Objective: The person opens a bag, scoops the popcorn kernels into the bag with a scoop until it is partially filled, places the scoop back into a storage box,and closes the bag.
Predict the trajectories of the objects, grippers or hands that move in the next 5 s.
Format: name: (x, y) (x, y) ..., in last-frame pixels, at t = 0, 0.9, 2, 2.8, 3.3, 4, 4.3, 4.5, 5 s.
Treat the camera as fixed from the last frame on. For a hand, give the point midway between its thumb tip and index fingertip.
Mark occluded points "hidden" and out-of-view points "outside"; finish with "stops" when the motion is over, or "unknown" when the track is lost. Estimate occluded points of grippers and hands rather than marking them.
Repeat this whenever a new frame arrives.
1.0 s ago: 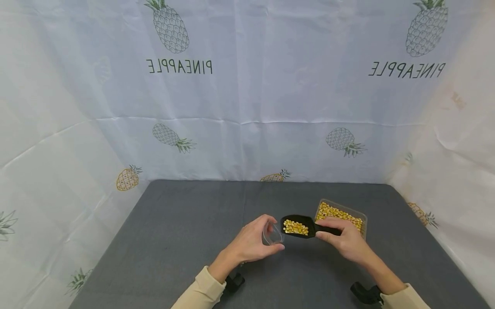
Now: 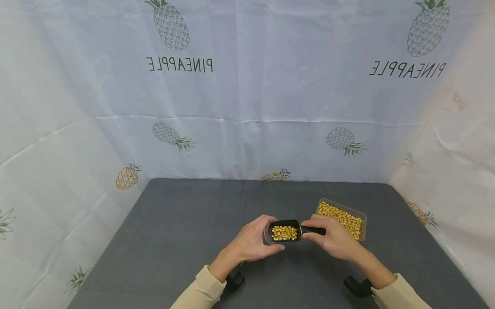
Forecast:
black plastic scoop: (290, 231) (285, 231) (284, 230) (286, 230) (291, 230) (303, 231) (310, 230) (316, 230) (328, 228)
right hand: (302, 235) (295, 236) (293, 235) (297, 236) (305, 236) (315, 236) (324, 236) (330, 236) (343, 234)

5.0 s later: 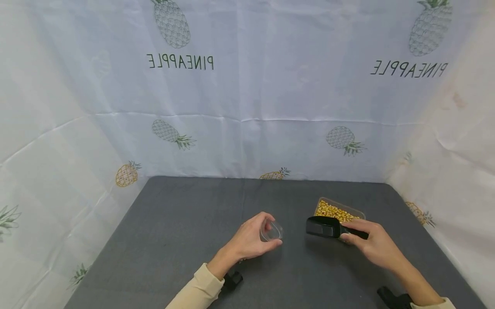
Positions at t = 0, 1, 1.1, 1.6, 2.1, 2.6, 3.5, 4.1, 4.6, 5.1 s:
black plastic scoop: (328, 227) (350, 223) (353, 223) (359, 225) (361, 221) (362, 218) (350, 218) stops
clear plastic bag: (271, 233) (264, 229) (262, 228) (259, 228) (267, 233) stops
left hand: (278, 234) (271, 230) (270, 230) (267, 230) (273, 234) stops
right hand: (343, 233) (366, 231) (368, 231) (375, 231) (377, 228) (376, 223) (360, 224) (359, 224) (362, 226) (364, 226)

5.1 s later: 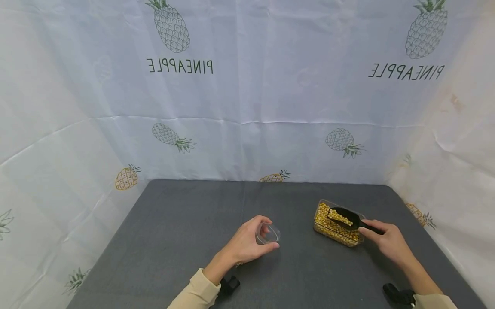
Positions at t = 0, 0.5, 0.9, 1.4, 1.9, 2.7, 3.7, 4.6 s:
black plastic scoop: (349, 219) (345, 220) (338, 221) (331, 223) (325, 222) (311, 223) (295, 227) (283, 229)
right hand: (364, 228) (360, 229) (352, 228) (346, 229) (340, 227) (326, 225) (308, 230) (295, 232)

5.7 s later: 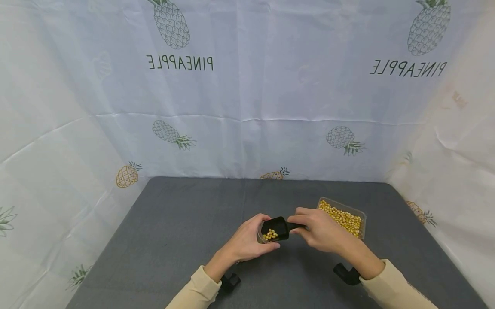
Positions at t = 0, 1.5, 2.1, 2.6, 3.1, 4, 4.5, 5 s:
black plastic scoop: (279, 228) (294, 229) (307, 229) (320, 229) (329, 226) (347, 223) (354, 224) (360, 223)
right hand: (289, 233) (307, 235) (320, 234) (334, 234) (344, 232) (362, 230) (369, 231) (375, 229)

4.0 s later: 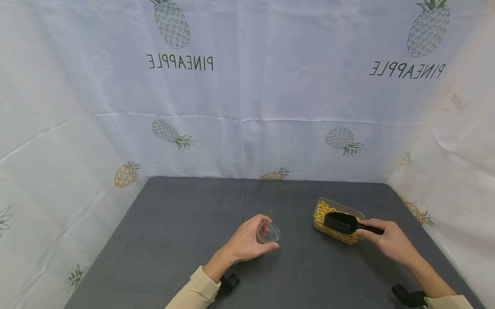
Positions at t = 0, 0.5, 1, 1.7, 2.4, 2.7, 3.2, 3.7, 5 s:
black plastic scoop: (346, 223) (353, 225) (359, 223) (354, 226) (347, 224) (346, 223) (347, 223) (346, 219) (338, 213)
right hand: (361, 230) (368, 231) (374, 229) (367, 231) (358, 230) (355, 228) (357, 227) (359, 227) (352, 221)

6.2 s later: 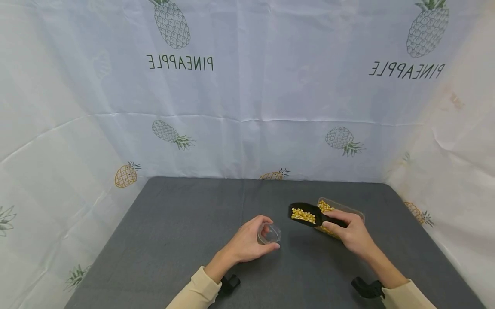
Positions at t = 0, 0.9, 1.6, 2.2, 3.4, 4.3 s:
black plastic scoop: (310, 215) (297, 226) (289, 229) (285, 230) (281, 230) (286, 230)
right hand: (325, 220) (311, 230) (302, 233) (296, 235) (292, 235) (299, 236)

